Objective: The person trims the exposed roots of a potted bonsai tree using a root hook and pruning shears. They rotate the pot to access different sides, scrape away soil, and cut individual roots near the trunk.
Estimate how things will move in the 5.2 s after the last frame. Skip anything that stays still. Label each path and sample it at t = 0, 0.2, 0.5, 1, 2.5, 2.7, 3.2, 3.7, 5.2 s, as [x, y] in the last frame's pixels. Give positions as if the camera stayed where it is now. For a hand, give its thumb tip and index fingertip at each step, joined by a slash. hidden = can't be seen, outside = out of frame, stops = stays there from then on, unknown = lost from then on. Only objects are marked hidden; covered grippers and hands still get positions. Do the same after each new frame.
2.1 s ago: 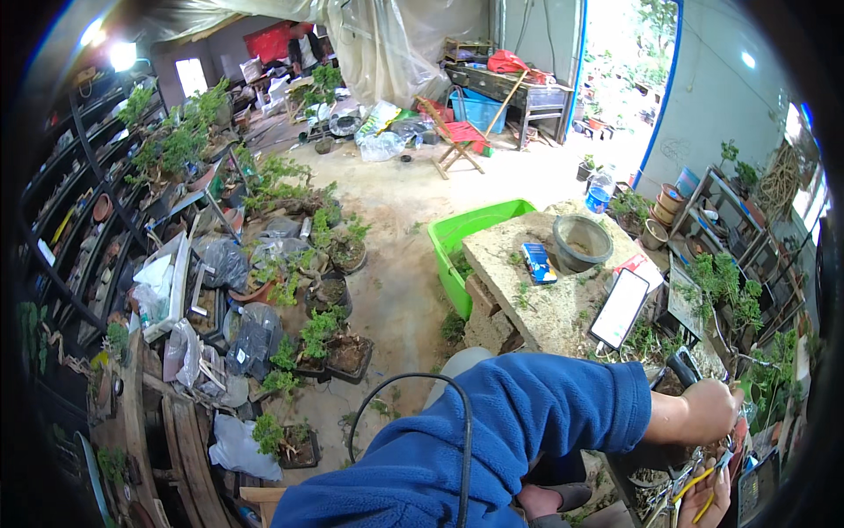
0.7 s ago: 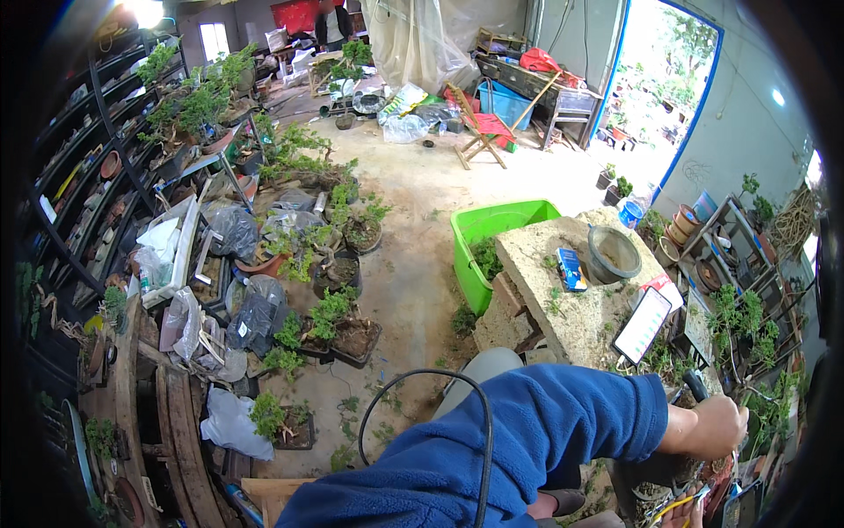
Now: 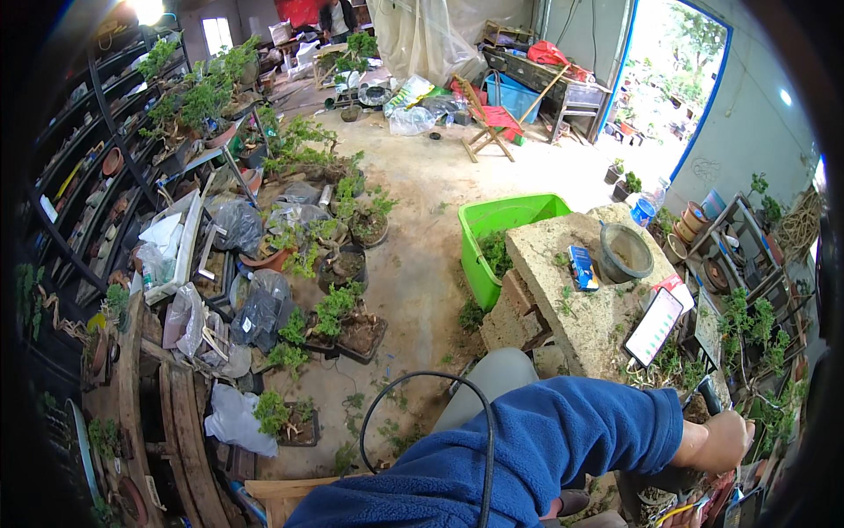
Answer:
black-handled straight carving tool: hidden hidden hidden hidden hidden [731, 424] hidden hidden [269, 182]
yellow-handled cutters: [686, 510] [681, 512] [677, 512] [673, 513] outside hidden hidden hidden hidden
left hand: [723, 462]/[730, 444] [726, 460]/[741, 432] [727, 456]/[734, 436] [730, 454]/[732, 440] [734, 451]/[739, 434] [710, 460]/[701, 448] outside/[580, 525] [577, 513]/[569, 509] [261, 116]/[286, 101]
right hand: [696, 512]/[696, 499] [696, 513]/[697, 500] [693, 516]/[693, 503] [689, 516]/[689, 504] outside/[658, 518] outside [569, 520]/[572, 509] [568, 508]/[572, 496] [617, 499]/[619, 479]

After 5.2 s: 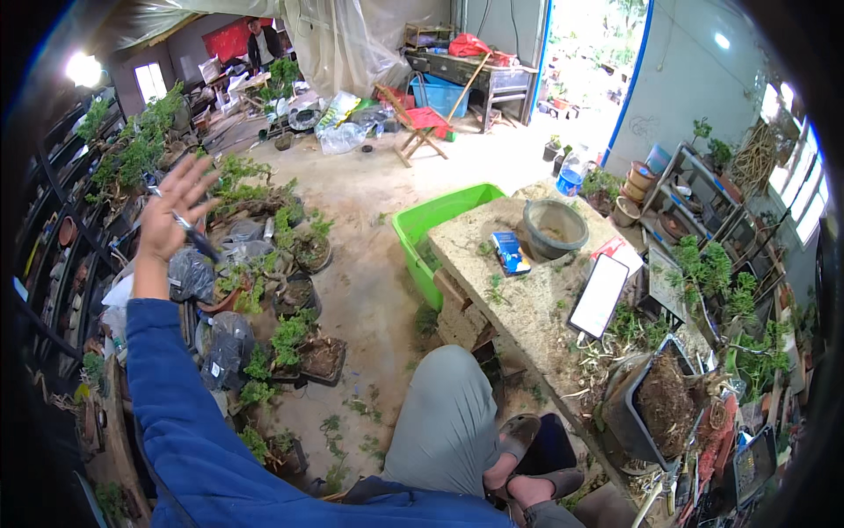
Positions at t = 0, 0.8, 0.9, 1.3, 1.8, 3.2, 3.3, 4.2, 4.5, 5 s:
black-handled straight carving tool: [193, 234] [435, 380] [503, 422] [593, 473] [667, 486] [758, 446] [756, 445] [734, 441] [728, 444] [720, 452]
left hand: [174, 175]/[195, 154] [468, 333]/[483, 325] [525, 400]/[538, 402] [598, 450]/[604, 459] [668, 491]/[681, 478] [695, 388]/[689, 360] [694, 387]/[689, 360] [697, 386]/[687, 368] [705, 397]/[686, 371] [701, 393]/[686, 373]
right hand: [598, 477]/[599, 455] [680, 505]/[702, 484] [679, 483]/[701, 465] [678, 463]/[700, 448] [606, 511]/[622, 482] [738, 429]/[725, 418] [735, 425]/[724, 416] [711, 416]/[713, 415] [693, 432]/[706, 422] [683, 439]/[699, 430]

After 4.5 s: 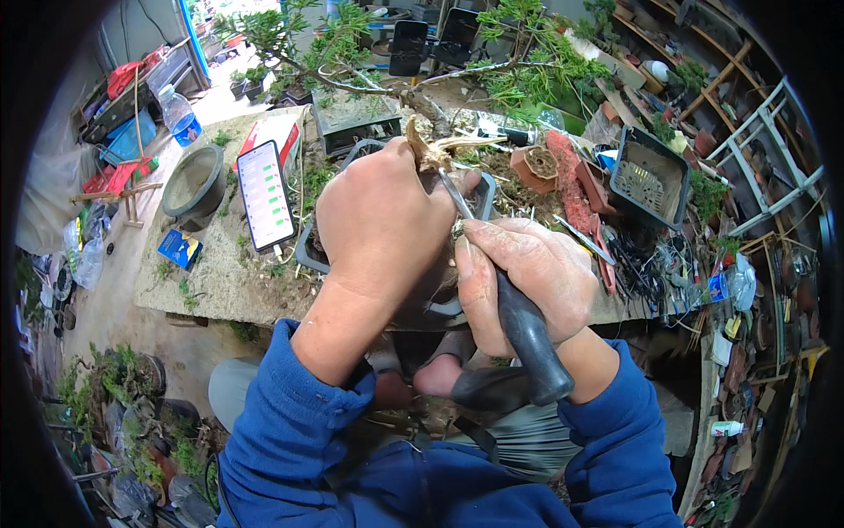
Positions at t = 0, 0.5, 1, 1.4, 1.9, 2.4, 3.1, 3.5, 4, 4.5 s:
bonsai tree in gray square pot: [409, 218] [413, 223] [413, 231] [413, 235] [400, 236] [418, 223] [424, 225] [419, 231] [416, 230] [441, 252]
black-handled straight carving tool: [504, 284] [529, 273] [546, 261] [562, 257] [542, 258] [527, 261] [477, 250] stops
yellow-handled cutters: [580, 247] [580, 247] [580, 247] [580, 247] [580, 247] [580, 247] [574, 231] [592, 220] [512, 206] [558, 231]
round dark turntable: [450, 269] [450, 269] [450, 269] [450, 269] [458, 264] [464, 259] [452, 257] [452, 257] [444, 261] hidden
left hand: [473, 176]/[413, 172] [461, 177]/[415, 175] [453, 178]/[405, 177] [441, 155]/[422, 166] [411, 146]/[416, 158] [426, 163]/[386, 149] [407, 174]/[402, 168] [369, 172]/[369, 179] [381, 188]/[361, 167] [420, 248]/[399, 189]
right hand: [469, 252]/[472, 224] [477, 258]/[482, 237] [480, 257]/[487, 221] [504, 245]/[491, 207] [503, 247]/[466, 217] [512, 251]/[518, 240] [554, 233]/[560, 225] [567, 235]/[522, 205] [512, 230]/[478, 210] [561, 233]/[547, 217]

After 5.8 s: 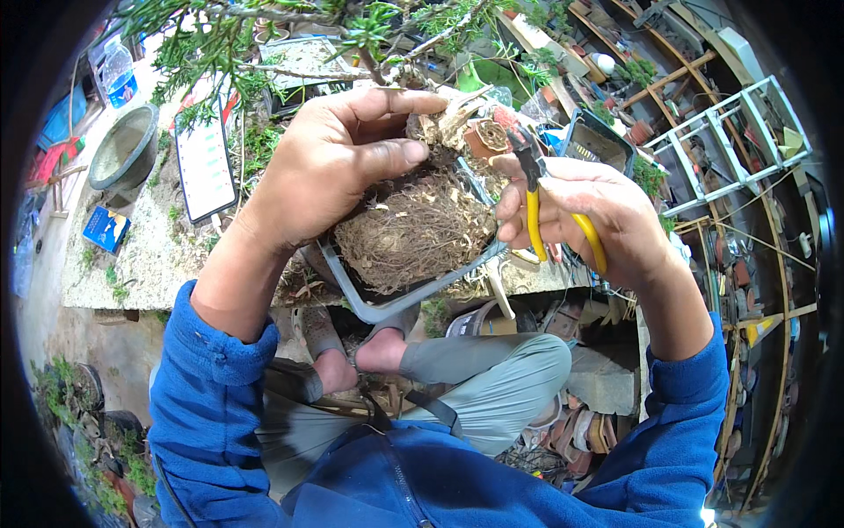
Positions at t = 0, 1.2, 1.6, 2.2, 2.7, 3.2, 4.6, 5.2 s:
bonsai tree in gray square pot: [415, 218] [438, 230] [443, 243] [451, 234] [418, 223] [405, 229] [417, 224] [424, 226]
yellow-handled cutters: [547, 198] [534, 208] [558, 210] [568, 214] [574, 216] [524, 211] [546, 242] [561, 237]
left hand: [416, 149]/[436, 111] [436, 170]/[424, 146] [447, 178]/[444, 149] [447, 184]/[434, 155] [435, 159]/[429, 130] [421, 170]/[427, 132] [412, 161]/[420, 135] [421, 159]/[412, 124]
right hand: [554, 177]/[509, 202] [535, 227]/[515, 212] [519, 187]/[539, 206] [530, 193]/[505, 161] [562, 219]/[548, 208] [496, 199]/[482, 230] [541, 261]/[541, 252] [551, 243]/[561, 222]

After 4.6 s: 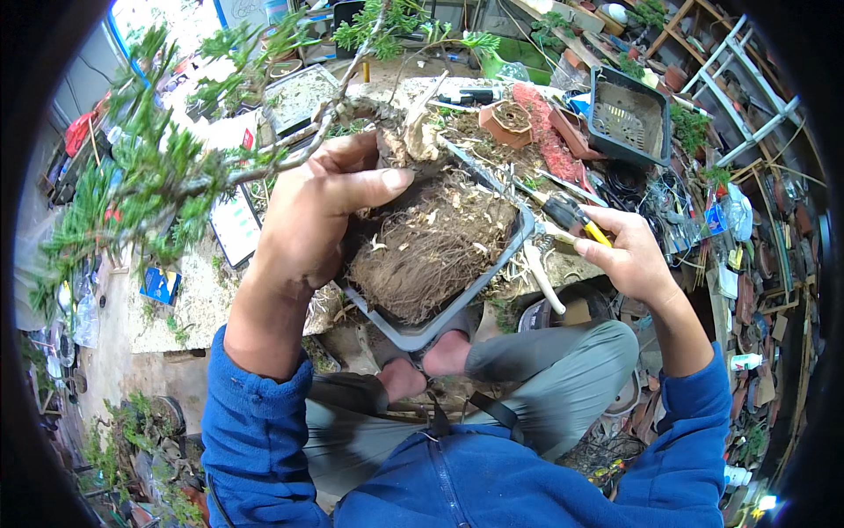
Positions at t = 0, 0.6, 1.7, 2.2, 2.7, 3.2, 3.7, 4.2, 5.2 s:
bonsai tree in gray square pot: [425, 238] [429, 240] [425, 242] [432, 241] [399, 230] [383, 227] [365, 217] [417, 234] [423, 236]
yellow-handled cutters: [584, 224] [610, 211] [625, 223] stops
dark-handled curved root hook: hidden [560, 209] [552, 205] [550, 203] [543, 202] [542, 201] [565, 175] [556, 193] [559, 207]
left hand: [398, 179]/[412, 144] [403, 175]/[395, 138] [399, 176]/[397, 141] [377, 168]/[391, 151] [376, 182]/[374, 144] [357, 187]/[362, 138] [348, 187]/[390, 126] [402, 173]/[387, 145] [383, 190]/[396, 137]
right hand: [583, 246]/[584, 235] [600, 220]/[608, 195] [559, 215]/[561, 197] [557, 212]/[558, 197] [552, 214]/[554, 204] [556, 214]/[557, 205] [576, 203]/[575, 193] [561, 208]/[559, 185] [570, 181]/[571, 172]

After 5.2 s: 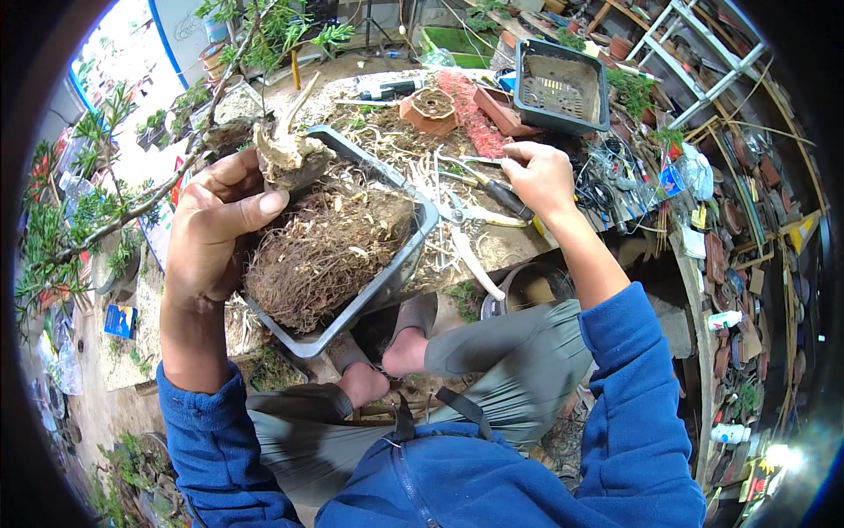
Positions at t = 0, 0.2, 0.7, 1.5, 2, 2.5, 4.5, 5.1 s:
bonsai tree in gray square pot: [330, 240] [327, 244] [329, 241] [332, 243] [319, 246] [313, 245] [291, 256] [314, 237]
dark-handled curved root hook: [493, 189] [471, 170] [480, 163] [478, 155] [495, 175] [495, 175] [470, 207] [471, 196]
left hand: [280, 201]/[293, 146] [278, 201]/[292, 149] [266, 204]/[285, 147] [269, 195]/[284, 156] [252, 196]/[260, 161] [250, 201]/[257, 162] [221, 219]/[221, 180] [193, 239]/[188, 218]
right hand: [502, 160]/[503, 151] [472, 173]/[468, 163] [492, 182]/[487, 168] [487, 151]/[482, 140] [545, 136]/[544, 132] [533, 157]/[530, 147] [477, 212]/[476, 203] [484, 212]/[490, 190]

